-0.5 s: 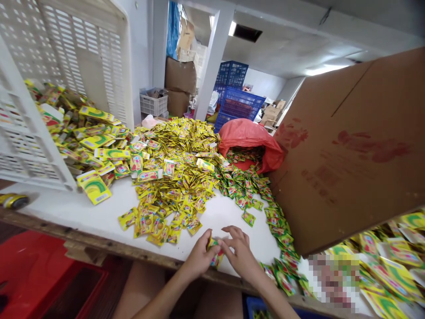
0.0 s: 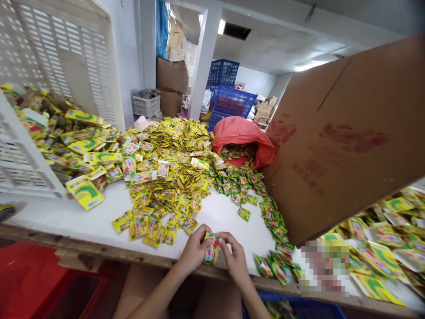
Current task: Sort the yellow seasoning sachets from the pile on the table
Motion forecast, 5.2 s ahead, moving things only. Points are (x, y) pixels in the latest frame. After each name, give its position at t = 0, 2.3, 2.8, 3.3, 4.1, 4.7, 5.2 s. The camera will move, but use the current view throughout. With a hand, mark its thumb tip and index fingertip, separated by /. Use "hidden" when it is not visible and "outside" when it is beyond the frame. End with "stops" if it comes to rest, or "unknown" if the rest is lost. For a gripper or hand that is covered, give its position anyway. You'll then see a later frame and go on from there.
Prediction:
small yellow-green carton: hidden (135, 172) (166, 223) (193, 240) (210, 246) (205, 249) (204, 247)
yellow seasoning sachet: (191, 227) (190, 220) (262, 205) (248, 210) (222, 228) (212, 230) hidden
green seasoning sachet: (244, 214) (244, 214) (244, 214) (241, 213) (216, 231) (209, 233) hidden
left hand: (213, 240)/(213, 238) (144, 181)/(132, 171) (175, 218)/(169, 213) (203, 235)/(198, 229) (223, 250)/(218, 246) (219, 246)/(218, 239) (216, 245)/(211, 227)
right hand: (221, 239)/(217, 237) (187, 222)/(191, 215) (253, 202)/(253, 204) (247, 206)/(248, 207) (227, 228)/(219, 228) (217, 230)/(215, 231) (211, 238)/(208, 241)

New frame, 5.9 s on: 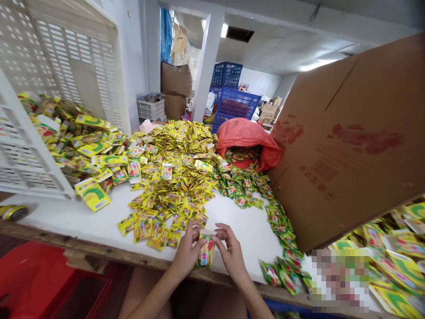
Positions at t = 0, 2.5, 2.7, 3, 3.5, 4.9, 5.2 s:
small yellow-green carton: (93, 194) hidden hidden (189, 231) (190, 241) (218, 248) (212, 246)
yellow seasoning sachet: hidden (330, 264) (305, 269) (264, 243) (246, 220) (230, 221) (227, 229)
right hand: (216, 235)/(213, 231) (335, 270)/(333, 261) (302, 261)/(302, 263) (266, 240)/(263, 241) (245, 220)/(244, 217) (232, 219)/(231, 217) (230, 225)/(229, 221)

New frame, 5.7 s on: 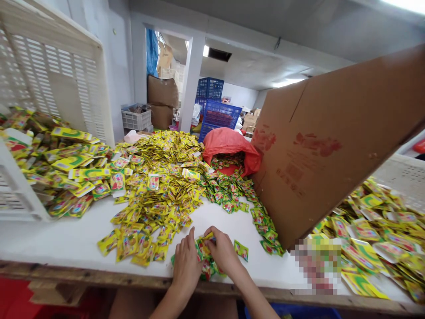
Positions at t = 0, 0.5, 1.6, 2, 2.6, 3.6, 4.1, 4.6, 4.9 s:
small yellow-green carton: (199, 254) (195, 252) (193, 260) (195, 260) (193, 261) hidden hidden hidden hidden
small yellow-green carton: (153, 182) (153, 182) (153, 182) (153, 182) (153, 182) (153, 182) (146, 179) (163, 208) (178, 236)
yellow seasoning sachet: (206, 243) (197, 237) hidden hidden hidden hidden hidden hidden hidden
yellow seasoning sachet: hidden hidden hidden hidden hidden hidden (182, 226) (244, 226) (247, 247)
left hand: (195, 257)/(193, 229) (192, 252)/(188, 228) (196, 253)/(192, 239) (193, 253)/(192, 242) (192, 247)/(196, 247) (153, 186)/(147, 180) (152, 183)/(146, 181) unknown
right hand: (209, 242)/(205, 238) (201, 239)/(196, 234) (197, 244)/(197, 250) (203, 248)/(202, 244) (201, 248)/(196, 246) unknown

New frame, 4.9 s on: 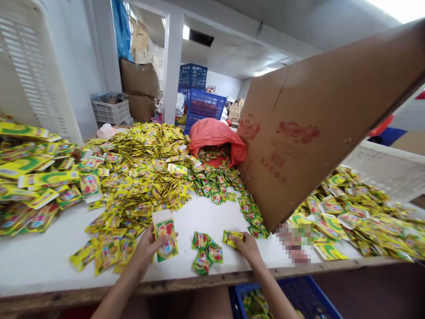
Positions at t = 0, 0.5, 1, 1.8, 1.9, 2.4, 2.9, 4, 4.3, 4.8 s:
small yellow-green carton: (165, 237) (174, 251) (179, 255) (195, 254) (193, 255) (189, 269) (183, 264) (160, 260) (163, 257) (162, 266)
green seasoning sachet: (230, 240) (223, 241) (221, 240) (214, 236) (215, 233) (198, 239) (190, 243) hidden hidden hidden
yellow seasoning sachet: (236, 237) (229, 241) (227, 238) (222, 232) (224, 229) (202, 233) (194, 240) hidden hidden hidden
left hand: (169, 233)/(167, 223) (179, 247)/(175, 234) (188, 251)/(188, 245) (206, 250)/(206, 247) (206, 254)/(205, 253) (205, 265)/(202, 269) (198, 260)/(200, 257) (169, 261)/(171, 237) (171, 260)/(168, 234) (162, 253)/(164, 255)

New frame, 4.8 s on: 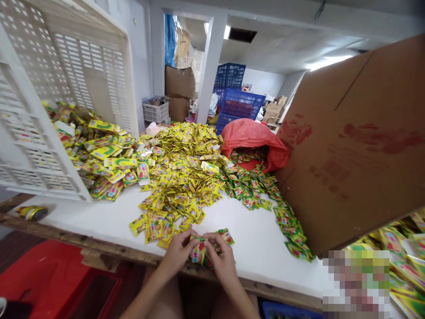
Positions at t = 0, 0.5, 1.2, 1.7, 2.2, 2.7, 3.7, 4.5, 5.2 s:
small yellow-green carton: hidden hidden hidden hidden hidden hidden (175, 219) (191, 236) (204, 251)
yellow seasoning sachet: hidden hidden hidden hidden hidden hidden (239, 233) (227, 235) (220, 218)
green seasoning sachet: (225, 237) (225, 237) (225, 237) (225, 237) (225, 237) (225, 237) (225, 237) (222, 239) (214, 226)
left hand: (199, 239)/(200, 242) (197, 238)/(200, 237) (200, 232)/(201, 232) (199, 241)/(202, 238) (148, 209)/(143, 200) (131, 180)/(137, 173) (166, 219)/(171, 212) (200, 238)/(198, 225) (215, 253)/(216, 235)
right hand: (207, 241)/(205, 239) (205, 241)/(201, 239) (206, 231)/(202, 234) (203, 242)/(199, 240) unknown

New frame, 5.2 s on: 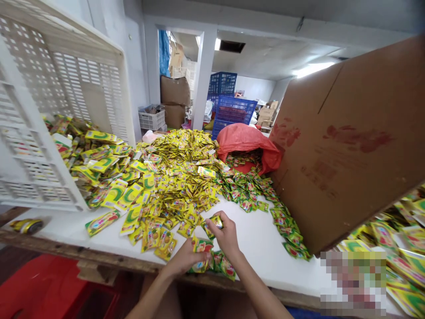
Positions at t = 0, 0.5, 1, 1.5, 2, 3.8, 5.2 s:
small yellow-green carton: (131, 220) (131, 220) (131, 220) (131, 220) (131, 220) hidden (212, 256)
yellow seasoning sachet: (216, 222) (204, 230) hidden hidden hidden hidden hidden
green seasoning sachet: (210, 229) (201, 234) hidden hidden hidden hidden hidden
left hand: (212, 256)/(213, 238) (208, 254)/(214, 248) (206, 255)/(207, 237) (200, 247)/(194, 231) (191, 250)/(195, 241) (119, 223)/(138, 209) (218, 266)/(220, 264)
right hand: (208, 220)/(213, 222) (198, 230)/(200, 229) (203, 243)/(203, 242) (209, 246)/(212, 237) (202, 246)/(197, 242) (245, 264)/(244, 258) (231, 261)/(236, 273)

